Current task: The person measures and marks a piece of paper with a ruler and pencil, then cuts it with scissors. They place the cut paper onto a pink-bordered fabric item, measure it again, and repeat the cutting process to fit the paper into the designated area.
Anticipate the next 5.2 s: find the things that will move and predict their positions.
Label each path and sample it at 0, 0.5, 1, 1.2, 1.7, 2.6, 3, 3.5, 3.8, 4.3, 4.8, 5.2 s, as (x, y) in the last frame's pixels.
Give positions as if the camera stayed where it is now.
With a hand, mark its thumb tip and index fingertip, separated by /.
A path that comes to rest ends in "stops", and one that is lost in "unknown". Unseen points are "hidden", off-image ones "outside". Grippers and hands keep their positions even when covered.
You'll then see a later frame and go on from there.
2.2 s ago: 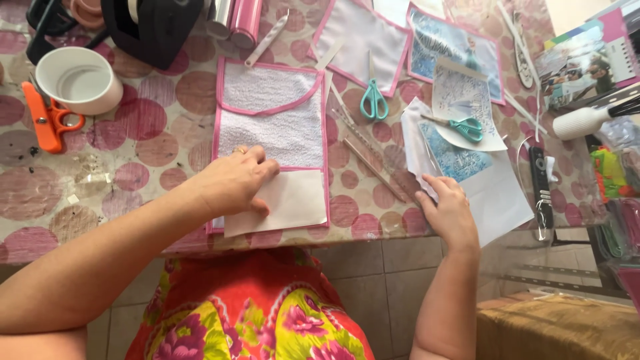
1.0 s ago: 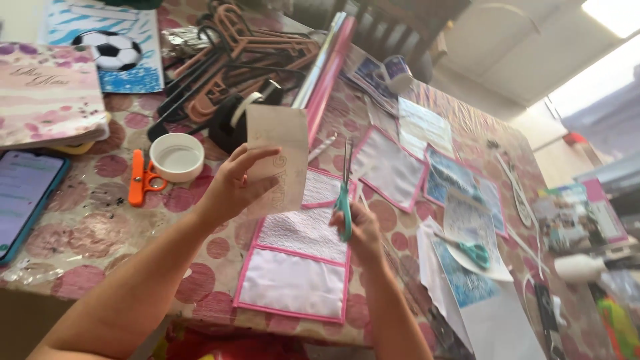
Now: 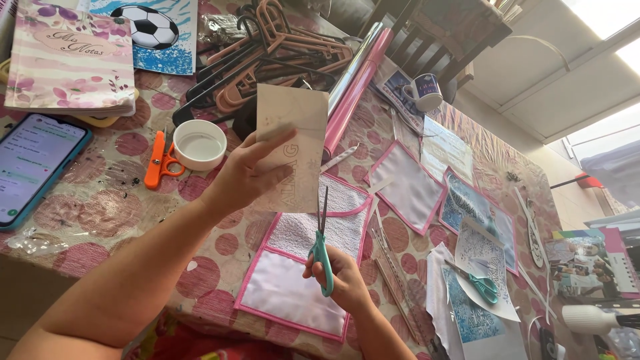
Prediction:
white rectangular paper with faint lettering: (290, 149) (291, 152) (295, 157) (295, 157) (295, 158) (303, 171) (308, 180) (311, 186) (317, 195) (323, 206) (326, 219) (329, 225)
teal-handled scissors: (320, 243) (320, 245) (321, 246) (321, 246) (321, 246) (325, 246) (328, 246) (332, 248) (335, 249) (340, 247) (345, 246) (350, 244)
left hand: (289, 170)/(294, 132) (292, 176)/(287, 127) (297, 183)/(291, 132) (296, 183)/(292, 132) (296, 184)/(291, 132) (302, 196)/(300, 145) (306, 205)/(308, 154) (309, 211)/(310, 159) (311, 219)/(316, 169) (315, 229)/(322, 180) (319, 239)/(329, 191) (322, 246)/(334, 198)
right hand: (312, 263)/(306, 268) (311, 267)/(306, 271) (313, 270)/(307, 272) (314, 270)/(308, 272) (310, 269)/(307, 274) (308, 265)/(314, 276) (310, 263)/(315, 273) (312, 263)/(317, 272) (315, 260)/(316, 267) (323, 266)/(321, 266) (321, 260)/(327, 262) (324, 257)/(332, 262)

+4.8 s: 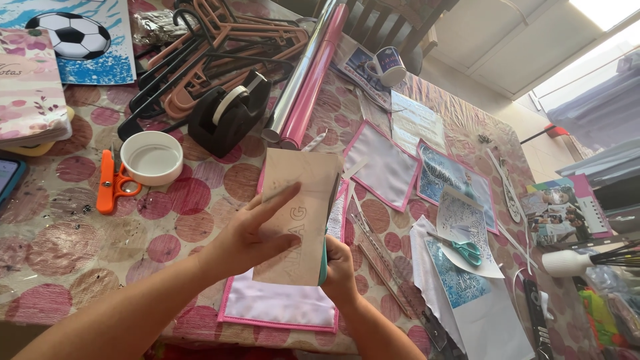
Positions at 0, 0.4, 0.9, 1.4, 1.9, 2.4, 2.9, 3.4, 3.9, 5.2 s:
white rectangular paper with faint lettering: (297, 217) (301, 223) (303, 225) (292, 208) (290, 280) (285, 294) stops
teal-handled scissors: (325, 238) (329, 235) (331, 234) (394, 208) (389, 212) stops
left hand: (293, 239)/(295, 188) (297, 245)/(301, 194) (299, 246)/(304, 196) (292, 233)/(298, 182) (271, 304)/(313, 282) (234, 291)/(247, 280) (241, 309)/(248, 297) (241, 307)/(248, 294) (241, 304)/(249, 291) (234, 305)/(245, 294)
right hand: (302, 256)/(308, 257) (305, 253)/(314, 257) (310, 248)/(320, 255) (391, 220)/(399, 223) (330, 279)/(339, 249) (324, 312)/(339, 288) (326, 312)/(339, 289) (326, 309)/(339, 293) (323, 308)/(333, 297) (325, 306)/(334, 298)

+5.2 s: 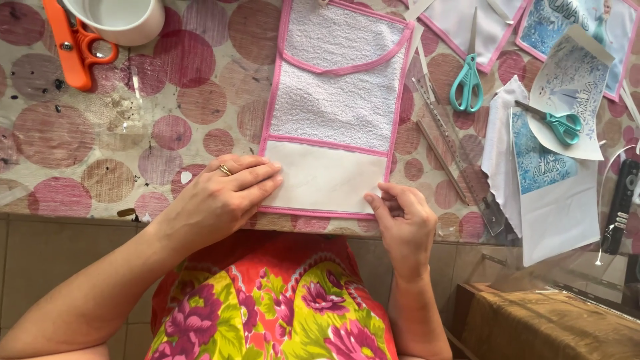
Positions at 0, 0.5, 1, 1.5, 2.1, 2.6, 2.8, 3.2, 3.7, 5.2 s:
white rectangular paper with faint lettering: (322, 179) (322, 179) (322, 178) (322, 178) (323, 178) (329, 179) (329, 179) (328, 179) (380, 163) (357, 99)
teal-handled scissors: (469, 68) (469, 68) (469, 68) (469, 68) (469, 68) (469, 68) (469, 68) (469, 68) (469, 68) (380, 153)
left hand: (265, 196)/(276, 183) (280, 189)/(287, 178) (275, 194)/(305, 178) (296, 204)/(318, 193) (292, 214)/(318, 197) (285, 203)/(324, 198) (284, 202)/(324, 198) (291, 206)/(323, 199) (345, 167)/(377, 186) (351, 125)/(359, 47)
right hand: (371, 193)/(383, 185) (370, 201)/(378, 175) (374, 207)/(376, 164) (360, 210)/(363, 164) (364, 200)/(380, 148) (361, 188)/(375, 158) (360, 188)/(376, 159) (376, 170)/(382, 154) (474, 162)/(478, 154) (346, 176)/(348, 161)

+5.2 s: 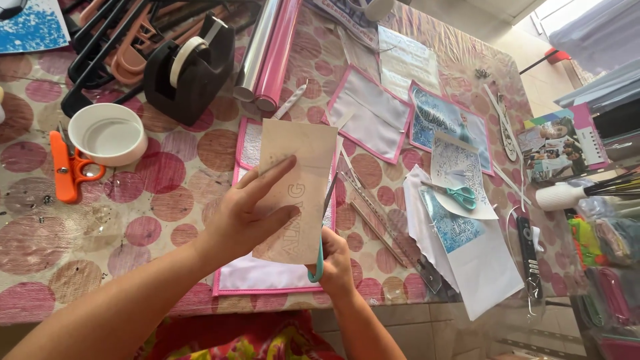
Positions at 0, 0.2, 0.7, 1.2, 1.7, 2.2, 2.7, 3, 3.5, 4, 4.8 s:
white rectangular paper with faint lettering: (294, 192) (298, 197) (299, 199) (300, 200) (300, 202) (305, 212) (310, 219) (311, 221) (315, 225) (314, 233) (279, 260)
teal-handled scissors: (322, 230) (324, 231) (325, 230) (326, 231) (325, 231) (330, 233) (334, 230) (334, 228) (339, 225) (411, 211) (410, 211)
left hand: (293, 210)/(290, 161) (295, 216)/(295, 166) (298, 219)/(301, 170) (299, 219)/(300, 173) (299, 221)/(299, 173) (305, 231)/(308, 182) (307, 235)/(315, 188) (307, 236)/(315, 188) (310, 241)/(321, 194) (309, 245)/(327, 204) (222, 272)/(235, 254)
right hand: (297, 251)/(299, 240) (300, 251)/(300, 240) (299, 252)/(307, 251) (298, 253)/(304, 253) (298, 252)/(306, 253) (302, 249)/(311, 252) (306, 246)/(315, 251) (308, 246)/(317, 252) (312, 238)/(319, 245) (412, 225)/(415, 230) (323, 259)/(330, 244)

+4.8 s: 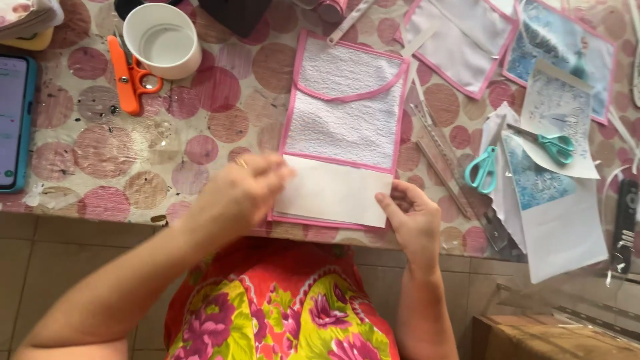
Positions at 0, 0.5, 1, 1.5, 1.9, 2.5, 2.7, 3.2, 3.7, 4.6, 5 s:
left hand: (274, 195)/(288, 179) (290, 201)/(297, 187) (289, 201)/(296, 186) (288, 199)/(297, 183) (288, 198)/(298, 182) (295, 206)/(300, 180) (296, 204)/(300, 179) (294, 202)/(300, 181) (295, 202)/(301, 180) (278, 206)/(292, 186) (281, 216)/(298, 207)
right hand: (378, 196)/(388, 182) (379, 193)/(388, 180) (376, 192)/(392, 180) (378, 193)/(390, 184) (380, 192)/(390, 182) (380, 192)/(388, 184) (379, 192)/(388, 184) (380, 191)/(388, 183) (373, 213)/(375, 192) (382, 210)/(373, 199) (382, 210)/(373, 200)

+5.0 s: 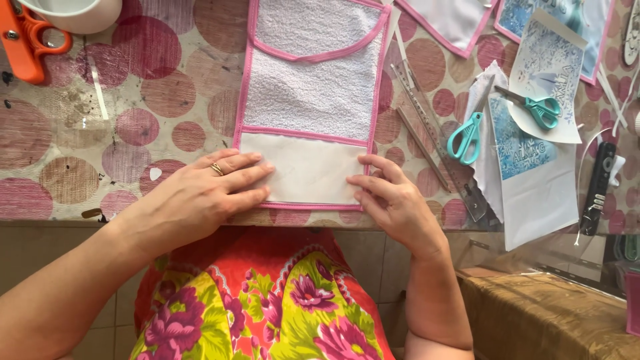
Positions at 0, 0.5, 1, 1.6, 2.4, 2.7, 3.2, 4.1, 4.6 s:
black tape dispenser: outside outside outside outside outside outside outside (343, 151) (338, 150)
left hand: (244, 206)/(264, 194) (285, 199)/(301, 188) (281, 194)/(302, 178) (287, 197)/(293, 178) (288, 192)/(300, 169) outside outside (314, 149)/(276, 60) (311, 149)/(295, 77)
right hand: (359, 193)/(349, 182) (342, 201)/(339, 171) (306, 201)/(298, 168) (322, 199)/(326, 175) (312, 192)/(305, 170) (315, 195)/(301, 171) (317, 195)/(303, 173) (319, 194)/(304, 174) (377, 97)/(371, 78)

